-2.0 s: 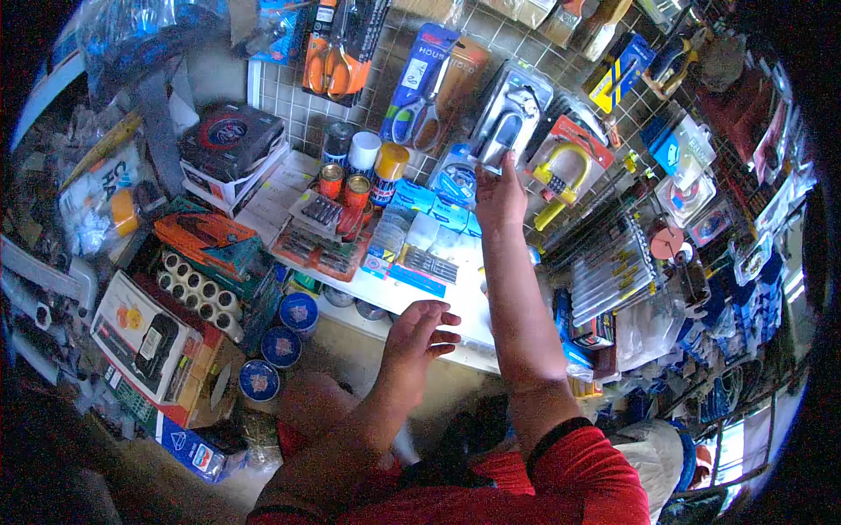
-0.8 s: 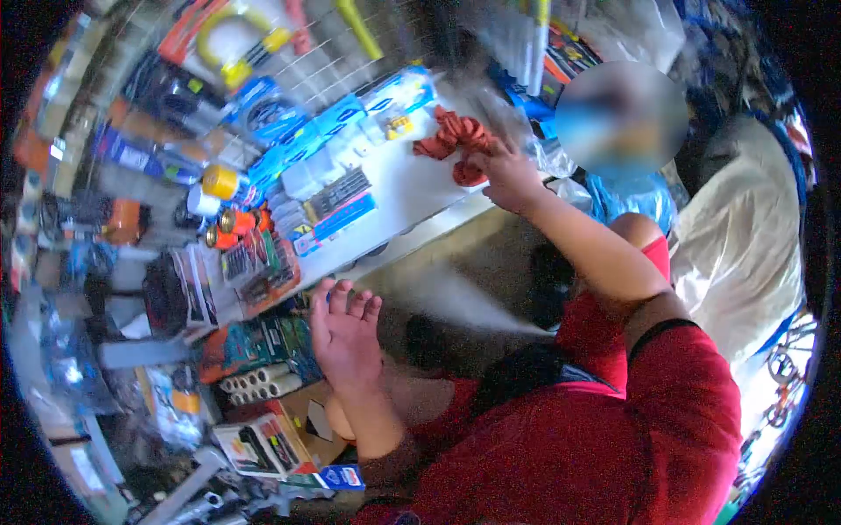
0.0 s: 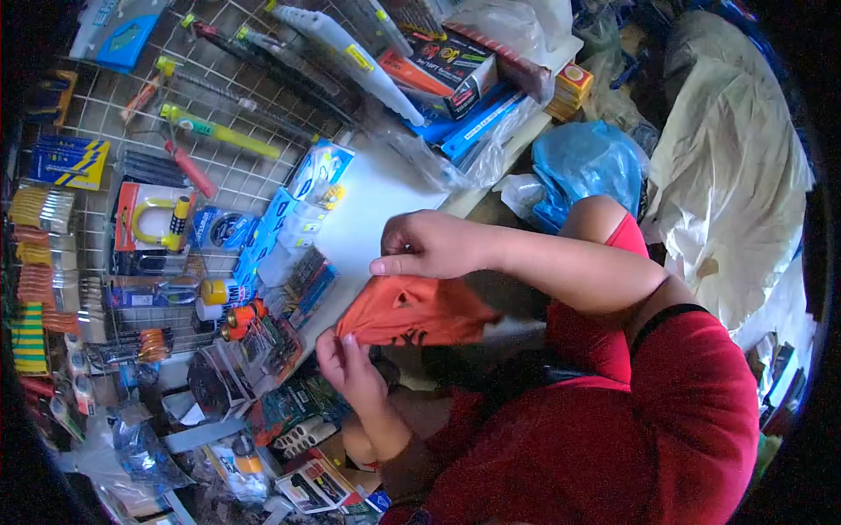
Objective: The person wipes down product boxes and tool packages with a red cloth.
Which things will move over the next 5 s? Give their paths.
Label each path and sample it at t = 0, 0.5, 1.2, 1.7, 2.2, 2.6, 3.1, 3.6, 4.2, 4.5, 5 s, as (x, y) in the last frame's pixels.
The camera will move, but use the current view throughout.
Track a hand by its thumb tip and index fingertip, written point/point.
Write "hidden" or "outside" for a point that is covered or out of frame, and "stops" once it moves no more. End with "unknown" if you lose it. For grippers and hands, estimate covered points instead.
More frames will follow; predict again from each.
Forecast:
red cloth: (414, 312) (408, 323) (405, 297) (401, 314) (388, 320) (372, 306) (390, 318) (334, 353) (375, 346) (350, 378) (316, 319)
left hand: (350, 335)/(342, 324) (346, 352)/(348, 349) (361, 357)/(343, 349) (331, 366)/(369, 326) (420, 356)/(354, 319) (417, 339)/(407, 310) (400, 359)/(401, 325) (395, 382)/(355, 343) (435, 357)/(403, 332) (423, 326)/(407, 319) (284, 440)/(260, 430)
right hand: (376, 276)/(407, 261) (443, 275)/(430, 253) (394, 269)/(394, 258) (389, 287)/(369, 280) (389, 324)/(352, 294) (391, 282)/(353, 247) (378, 280)/(356, 245) (395, 372)/(387, 353) (402, 230)/(391, 233) (368, 297)/(352, 304) (354, 231)/(337, 192)

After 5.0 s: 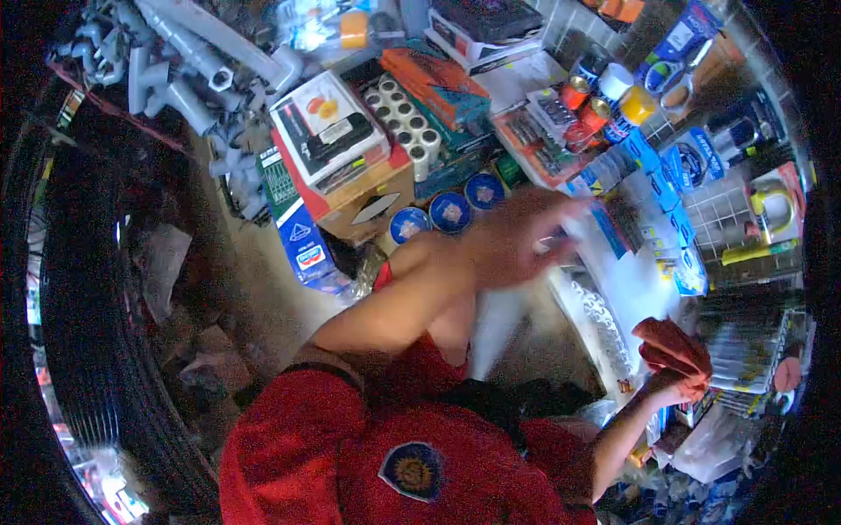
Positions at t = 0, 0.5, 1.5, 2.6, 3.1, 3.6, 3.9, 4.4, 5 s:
red cloth: (674, 352) (670, 328) (691, 336) (638, 317) (590, 341) (632, 369) (631, 371) (661, 390) (699, 376)
pair of orange and teal electrode holder boxes: (438, 87) (425, 76) (411, 76) (464, 125) (572, 258) (602, 262) (609, 269) (601, 333) (666, 311)
left hand: (578, 253)/(592, 208) (486, 118)/(473, 73) (433, 48)/(423, 44) (499, 179)/(465, 101) (613, 373)/(646, 263) (644, 359)/(669, 288) (656, 334)/(670, 269) (634, 384)/(656, 317) (670, 330)/(693, 314)
right hand: (681, 359)/(702, 350) (700, 366)/(700, 331) (721, 346)/(701, 308) (676, 335)/(636, 285) (589, 317)/(578, 290) (630, 363)/(630, 343) (635, 352)/(651, 328) (672, 365)/(682, 348) (695, 347)/(713, 345)

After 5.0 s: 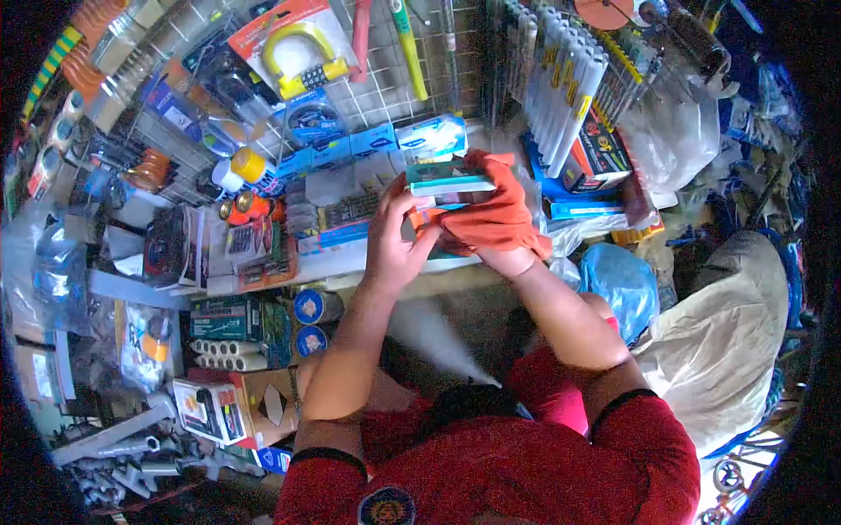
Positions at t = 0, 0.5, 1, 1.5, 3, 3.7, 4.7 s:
red cloth: (497, 213) (500, 199) (485, 187) (470, 190) (477, 198) (468, 197) (475, 201)
pair of orange and teal electrode holder boxes: (447, 197) (431, 189) (422, 197) (415, 200) (422, 201) stops
left hand: (434, 230)/(419, 198) (429, 218)/(439, 198) (426, 219)/(434, 208) (432, 224)/(433, 210) (418, 218)/(404, 202) (415, 217)/(398, 204) (404, 219)/(397, 207)
right hand: (445, 219)/(461, 182) (462, 183)/(458, 156) (467, 213)/(462, 192) (452, 210)/(445, 176) (457, 230)/(451, 194) (449, 202)/(440, 195) (452, 200)/(440, 192)

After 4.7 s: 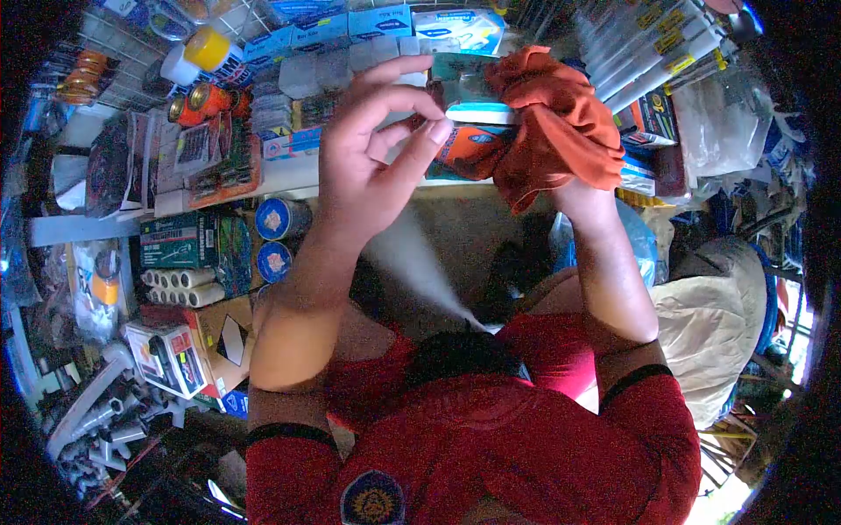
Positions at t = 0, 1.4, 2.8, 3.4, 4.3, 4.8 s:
red cloth: (555, 126) (563, 132) (551, 133) (572, 130) (591, 141) (591, 143)
pair of orange and teal electrode holder boxes: (473, 112) (473, 124) (464, 117) (478, 117) (505, 109) (500, 104)
left hand: (443, 127)/(436, 105) (453, 153)/(439, 124) (470, 158)/(464, 141) (468, 143)/(499, 123) (508, 162)/(544, 142) (506, 152)/(525, 135)
right hand: (517, 114)/(503, 98) (531, 161)/(522, 137) (507, 184)/(495, 125) (531, 154)/(525, 97) (548, 156)/(536, 101) (539, 152)/(556, 158)

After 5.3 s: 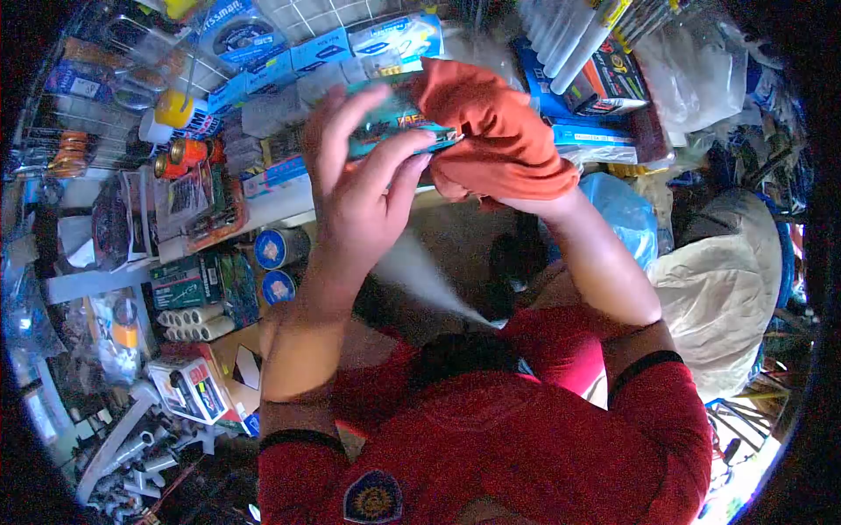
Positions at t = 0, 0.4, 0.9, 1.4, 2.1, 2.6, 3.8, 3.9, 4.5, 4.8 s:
red cloth: (493, 134) (499, 140) (468, 146) (466, 177) (471, 166) (503, 188) (439, 205) (419, 221) (527, 193) (485, 117)
pair of orange and teal electrode holder boxes: (397, 121) (391, 133) (377, 132) (381, 124) (385, 115) (399, 158) (314, 170) (325, 157) (293, 159) (344, 172)
left hand: (423, 159)/(418, 123) (415, 185)/(370, 110) (417, 169)/(385, 112) (455, 181)/(418, 111) (382, 140)/(353, 109) (341, 183)/(373, 148) (239, 186)/(292, 127) (249, 167)/(293, 127) (271, 197)/(275, 144) (314, 211)/(323, 151)
right hand: (444, 161)/(458, 148) (448, 159)/(431, 128) (406, 189)/(379, 151) (413, 203)/(386, 129) (422, 156)/(440, 97) (479, 102)/(459, 54) (404, 182)/(382, 169) (394, 212)/(377, 198) (537, 177)/(530, 164) (503, 270)/(438, 82)

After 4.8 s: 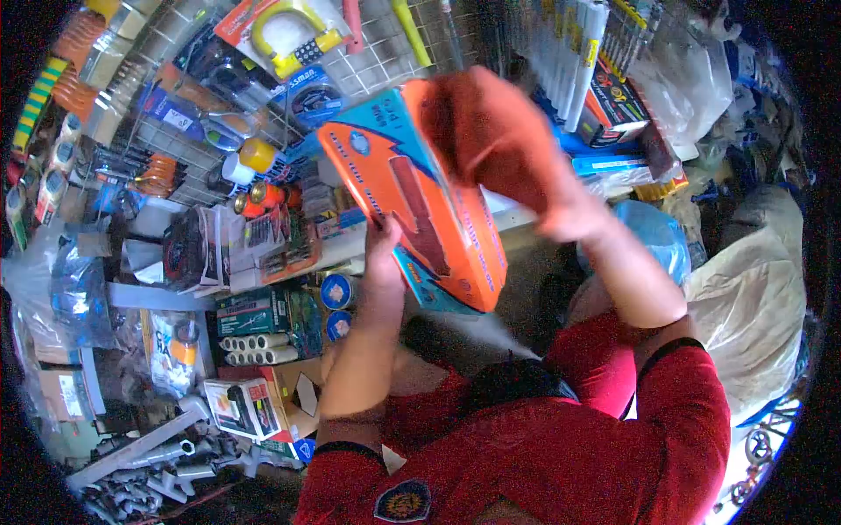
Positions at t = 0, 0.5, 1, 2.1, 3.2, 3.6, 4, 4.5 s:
red cloth: (493, 138) (436, 262) (494, 182) (430, 290) (407, 296) (425, 262) (401, 260) (311, 288)
pair of orange and teal electrode holder boxes: (414, 199) (336, 197) (457, 208) (405, 213) (355, 239) (349, 215) (304, 200) (229, 276)
left hand: (394, 225)/(396, 187) (290, 224)/(327, 170) (411, 193)/(418, 169) (328, 222)/(363, 194) (306, 238)/(307, 220) (310, 231)/(289, 231) (267, 231)/(259, 222) (189, 304)/(203, 288)
right hand: (516, 218)/(469, 124) (477, 329)/(466, 322) (484, 237)/(472, 170) (488, 214)/(458, 219) (429, 244)/(415, 205) (439, 190)/(414, 187) (417, 203)/(384, 179) (280, 245)/(282, 237)

